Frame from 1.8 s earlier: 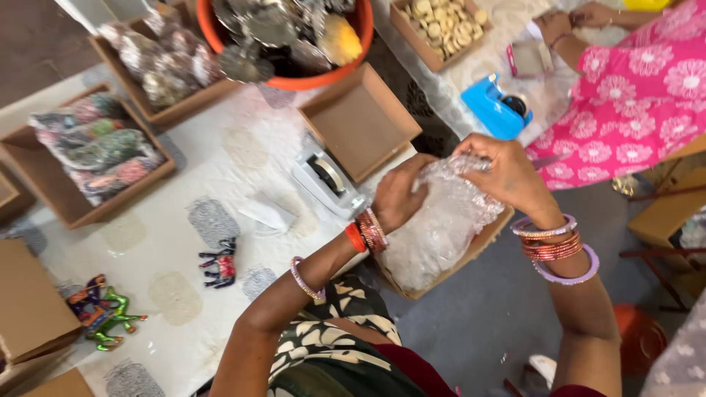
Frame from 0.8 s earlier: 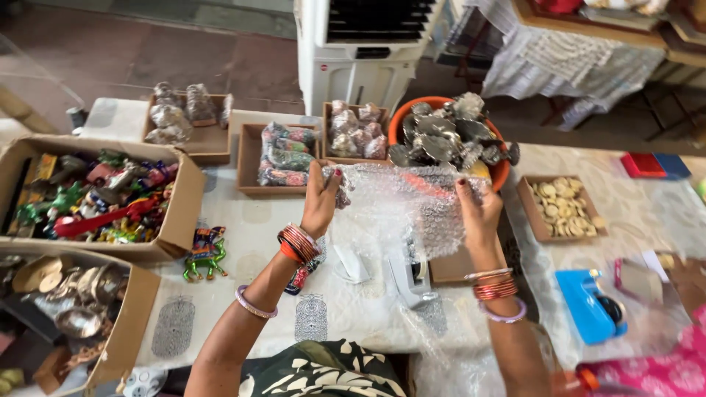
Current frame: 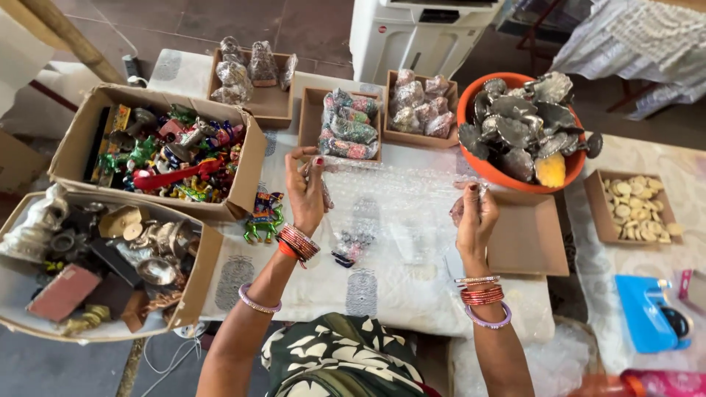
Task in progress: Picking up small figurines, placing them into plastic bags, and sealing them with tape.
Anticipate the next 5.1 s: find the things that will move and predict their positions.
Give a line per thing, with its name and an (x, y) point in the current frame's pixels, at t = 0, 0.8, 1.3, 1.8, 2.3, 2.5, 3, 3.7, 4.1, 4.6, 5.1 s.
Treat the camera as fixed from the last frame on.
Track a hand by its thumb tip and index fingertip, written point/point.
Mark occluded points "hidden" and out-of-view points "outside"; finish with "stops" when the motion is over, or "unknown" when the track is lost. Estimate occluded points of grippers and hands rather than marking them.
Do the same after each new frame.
clear bubble wrap sheet: (388, 204) (359, 244) (378, 262) (379, 264) (378, 267) (381, 268) (377, 261) (377, 261) (366, 248) (364, 239) (367, 251)
black and red animal figurine: (351, 247) (351, 247) (351, 247) (351, 247) (358, 245) (363, 245) (363, 265) (367, 264) (362, 259) (367, 254) (367, 263)
left hand: (318, 161)/(313, 151) (319, 206)/(318, 200) (342, 221)/(345, 218) (340, 224)/(341, 218) (367, 270)/(362, 246) (358, 263)/(361, 242) (353, 256)/(360, 244) (339, 280)/(337, 248) (348, 247)/(351, 236) (348, 252)/(352, 248) (344, 283)/(357, 267)
right hand: (473, 187)/(457, 189) (407, 238)/(401, 242) (421, 264)/(415, 270) (416, 262)/(409, 266) (413, 265)/(406, 270) (409, 260)/(402, 264) (406, 255)/(396, 259) (403, 263)/(400, 256) (379, 261)/(378, 252) (381, 268)/(377, 257) (393, 273)/(384, 268)

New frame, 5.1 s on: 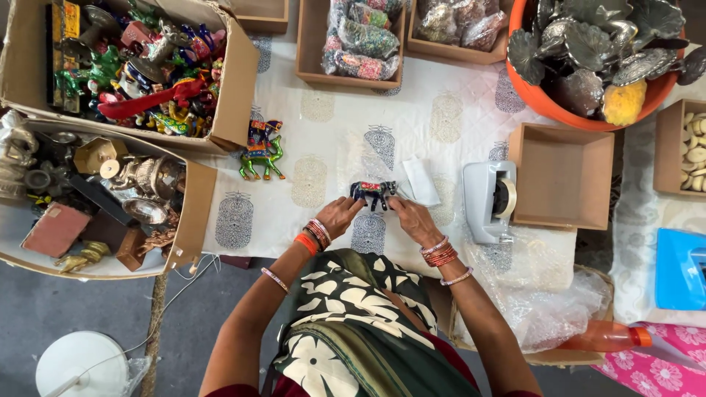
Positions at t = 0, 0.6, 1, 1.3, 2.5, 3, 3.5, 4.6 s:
clear bubble wrap sheet: (373, 182) (375, 183) (379, 187) (380, 189) (372, 175) (383, 182) (389, 198) (375, 207)
left hand: (347, 216)/(362, 199) (369, 209)/(370, 191) (370, 195)/(366, 185) (370, 196)/(367, 183) (351, 172)/(351, 154) (367, 192)/(384, 147) (369, 190)/(377, 189) (356, 237)/(355, 226)
right hand: (400, 207)/(391, 201) (387, 213)/(395, 213) (398, 212)/(403, 209) (397, 216)/(404, 209) (379, 180)/(385, 161) (410, 179)/(406, 176) (419, 193)/(411, 193) (384, 243)/(382, 220)

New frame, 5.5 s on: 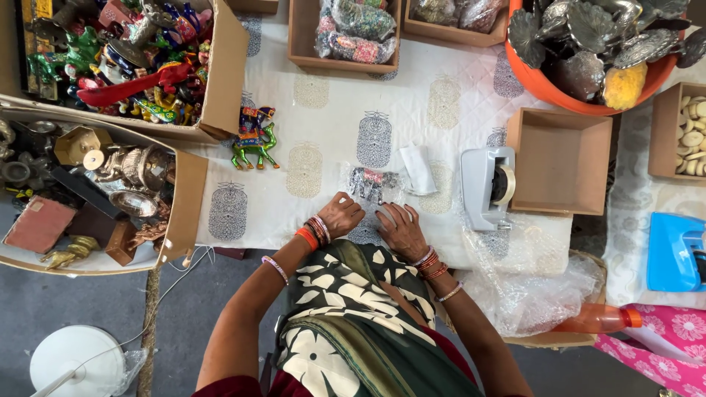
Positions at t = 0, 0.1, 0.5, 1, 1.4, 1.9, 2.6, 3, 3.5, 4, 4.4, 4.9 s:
clear bubble wrap sheet: (371, 193) (370, 194) (370, 195) (372, 196) (372, 191) (370, 191) (378, 192) (379, 193) (400, 191) (404, 197) (405, 198) (412, 188)
black and red animal figurine: (372, 183) (372, 183) (372, 183) (372, 183) (372, 183) (371, 184) (379, 183) (370, 185) (395, 186) (403, 192) (405, 192) (417, 189)
left hand: (357, 219)/(359, 215) (358, 218)/(358, 215) (358, 233)/(363, 218) (362, 208)/(363, 198) (361, 190)/(355, 185) (353, 184)/(348, 180) (379, 205)/(373, 177) (373, 204)/(360, 184) (396, 207)/(384, 179) (401, 213)/(393, 183) (406, 210)/(401, 176) (412, 207)/(411, 166)
right hand: (381, 229)/(378, 211) (379, 230)/(378, 210) (390, 220)/(382, 213) (387, 211)/(386, 206) (389, 200)/(390, 199) (386, 189)/(391, 187) (386, 192)/(388, 186) (410, 191)/(422, 174) (409, 196)/(417, 171) (420, 187)/(424, 171) (422, 182)/(427, 174) (422, 185)/(429, 175)

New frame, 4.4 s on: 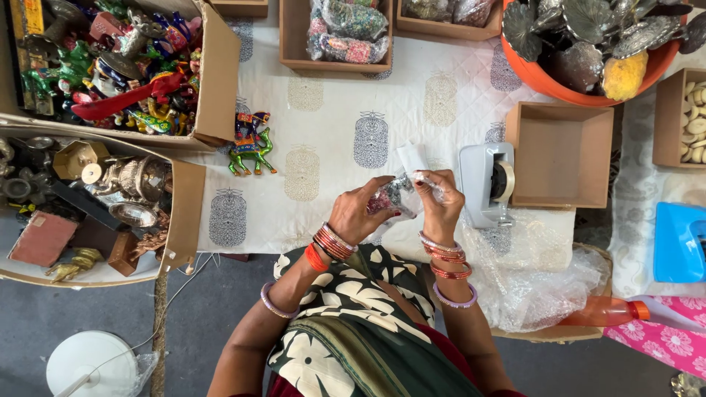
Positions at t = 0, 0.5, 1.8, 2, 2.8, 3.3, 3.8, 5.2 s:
clear bubble wrap sheet: (395, 200) (401, 190) (391, 179) (390, 179) (389, 206) (396, 219) (392, 209) (386, 225)
black and red animal figurine: (386, 198) (395, 194) (386, 179) (386, 180) (381, 197) (389, 206) (385, 198) (380, 214)
left hand: (396, 212)/(390, 177) (402, 209)/(399, 167) (384, 192)/(380, 167) (383, 187)/(385, 162) (388, 204)/(388, 172) (400, 207)/(397, 173) (402, 216)/(395, 170) (387, 231)/(407, 202)
right hand: (413, 183)/(418, 174) (411, 186)/(416, 176) (355, 246)/(388, 198) (360, 239)/(386, 198) (414, 189)/(401, 176) (424, 191)/(408, 184) (424, 202)/(404, 181) (410, 214)/(407, 177)

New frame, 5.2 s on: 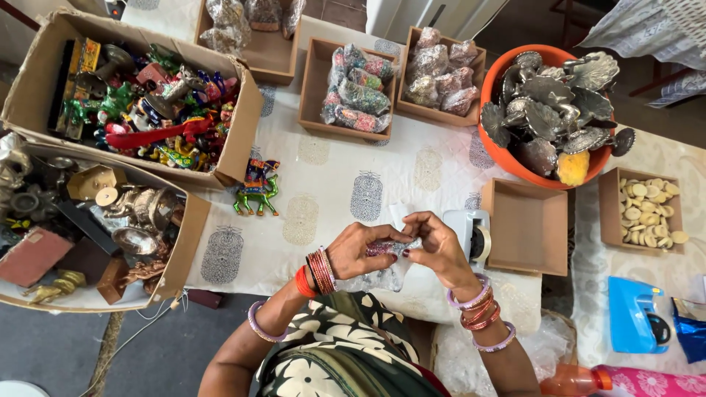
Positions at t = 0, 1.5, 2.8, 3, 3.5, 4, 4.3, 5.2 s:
clear bubble wrap sheet: (387, 259) (396, 255) (383, 257) (384, 257) (379, 250) (388, 254) (395, 257) (402, 255)
strip of clear tape: hidden hidden (491, 284) (489, 287) (484, 293) (478, 290) (498, 285) (420, 247)
left hand: (390, 262)/(408, 239) (399, 257)/(402, 246) (382, 254)/(381, 246) (382, 254)/(382, 245) (378, 247)/(378, 239) (386, 251)/(387, 241) (393, 254)/(393, 246) (405, 253)/(405, 245)
right hand: (408, 253)/(408, 221) (461, 266)/(467, 254) (497, 285)/(495, 280) (504, 287)/(499, 284) (494, 297)/(490, 297) (475, 297)/(477, 296) (514, 293)/(517, 292) (417, 264)/(414, 259)

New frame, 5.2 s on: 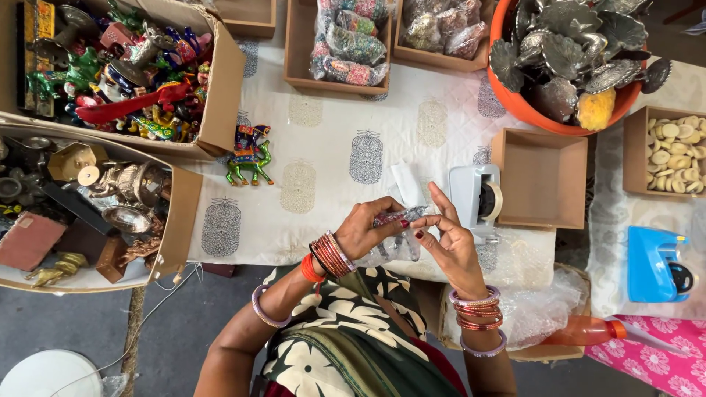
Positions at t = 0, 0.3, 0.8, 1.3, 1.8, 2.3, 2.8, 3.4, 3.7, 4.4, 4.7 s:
clear bubble wrap sheet: (400, 226) (400, 227) (404, 228) (416, 235) (418, 238) (414, 231) (387, 194) (392, 187) stops
black and red animal figurine: (394, 218) (393, 219) (397, 219) (412, 230) (412, 234) (411, 231) (383, 200) (398, 196) stops
left hand: (404, 225)/(403, 215) (401, 225)/(402, 217) (399, 226)/(403, 216) (405, 240)/(411, 224) (409, 244)/(413, 225) (412, 243)/(408, 218) (370, 187)/(374, 179) (381, 195)/(371, 184) (386, 199)/(387, 193) (388, 199)/(388, 178) (400, 205)/(393, 176)
right hand: (416, 235)/(414, 230) (412, 232)/(410, 227) (412, 233)/(413, 219) (418, 239)/(412, 218) (415, 234)/(413, 222) (419, 213)/(418, 196) (428, 225)/(431, 203) (394, 231)/(427, 197) (405, 221)/(425, 193) (406, 217)/(406, 204) (403, 222)/(406, 208)

